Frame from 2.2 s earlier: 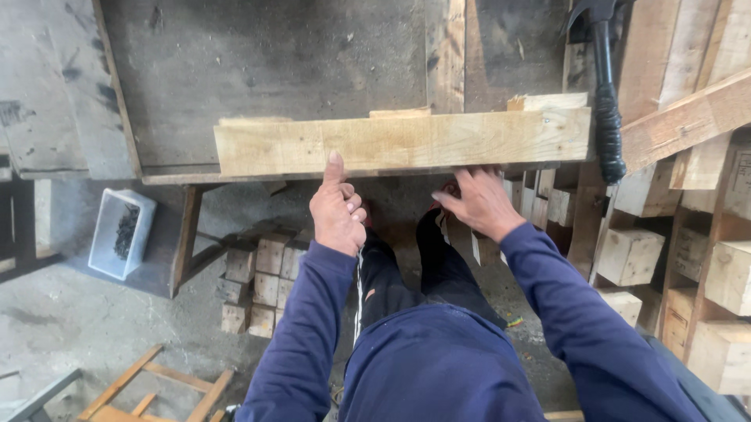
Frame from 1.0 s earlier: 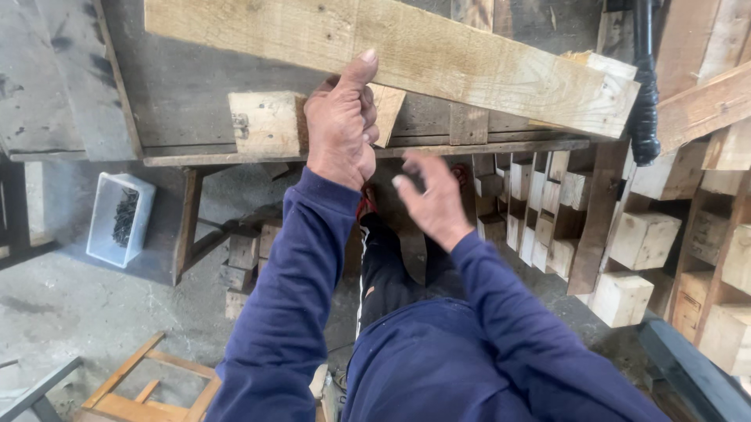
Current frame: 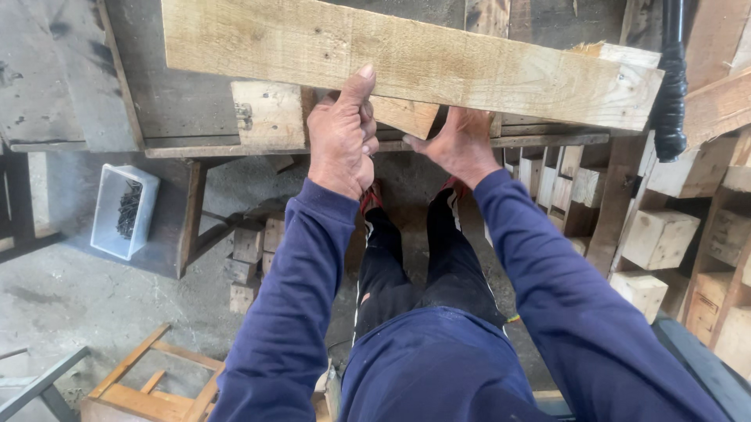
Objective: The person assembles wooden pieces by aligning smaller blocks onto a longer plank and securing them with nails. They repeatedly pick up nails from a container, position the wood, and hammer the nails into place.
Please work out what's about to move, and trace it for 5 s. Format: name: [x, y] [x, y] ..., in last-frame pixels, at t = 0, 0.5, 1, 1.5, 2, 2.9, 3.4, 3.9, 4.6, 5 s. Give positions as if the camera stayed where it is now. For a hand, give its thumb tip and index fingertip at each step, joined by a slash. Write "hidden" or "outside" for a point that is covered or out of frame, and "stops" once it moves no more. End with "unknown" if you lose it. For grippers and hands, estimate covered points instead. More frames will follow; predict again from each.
long pale wooden plank: [411, 61] [433, 108] [435, 107] [435, 113] [441, 114] [432, 113] stops
small wooden block: [405, 116] [436, 75] [452, 76] [448, 78] [441, 78] stops
black-handled claw hammer: [672, 59] [672, 59] [672, 59] [672, 59] [672, 59] [672, 59] [672, 59] [672, 59] [698, 36] outside
left hand: [366, 69]/[358, 97] [366, 124]/[361, 152] [422, 159]/[405, 75] [417, 146]/[407, 88] [428, 145]/[415, 94] [459, 137]/[433, 60] [417, 158]/[411, 70] [424, 128]/[396, 58] [395, 204]/[400, 197] [414, 203]/[417, 202]
right hand: [403, 144]/[447, 81] [433, 139]/[445, 77] [439, 141]/[458, 68] [439, 148]/[468, 67] [436, 148]/[467, 66] [670, 111]/[702, 55] [593, 148]/[605, 53] [634, 103]/[673, 19] [666, 82]/[685, 68] [695, 140]/[698, 126]

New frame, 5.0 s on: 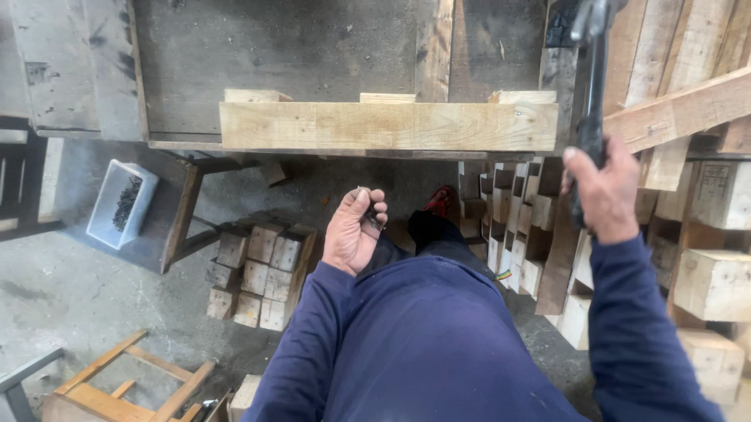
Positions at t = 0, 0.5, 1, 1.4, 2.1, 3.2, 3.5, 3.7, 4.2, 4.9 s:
black-handled claw hammer: [593, 100] [418, 211] [397, 210] [417, 198] [395, 173] [387, 129] [388, 129] [385, 123] [371, 116] [363, 117]
left hand: [361, 193]/[364, 192] [351, 169]/[351, 175] [373, 142]/[373, 146] [404, 115]/[403, 104] [409, 124]/[412, 114] [384, 155]/[380, 114] stops
right hand: [573, 152]/[579, 144] [432, 239]/[424, 235] [418, 232]/[410, 233] [425, 235]/[416, 238] [414, 228]/[413, 236] [437, 158]/[432, 181] [441, 147]/[438, 175] [440, 140]/[435, 169] [432, 127]/[428, 156] [426, 123]/[427, 156]

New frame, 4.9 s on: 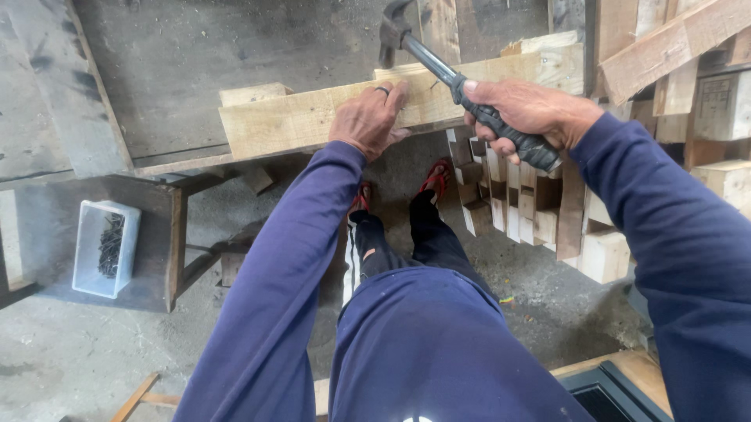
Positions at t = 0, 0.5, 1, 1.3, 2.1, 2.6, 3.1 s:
black-handled claw hammer: [456, 82] [458, 85] [486, 181] [477, 189] [430, 77] [431, 77] [454, 90]
left hand: [406, 133]/[401, 83] [411, 134]/[401, 86] [365, 26]/[363, 41] [379, 29]/[370, 38] [387, 133]/[368, 118] stops
right hand: [472, 85]/[475, 122] [478, 104]/[475, 137] [469, 216]/[471, 221] [461, 217]/[465, 225] [434, 89]/[445, 114] [434, 91]/[448, 117] [458, 120]/[467, 139]

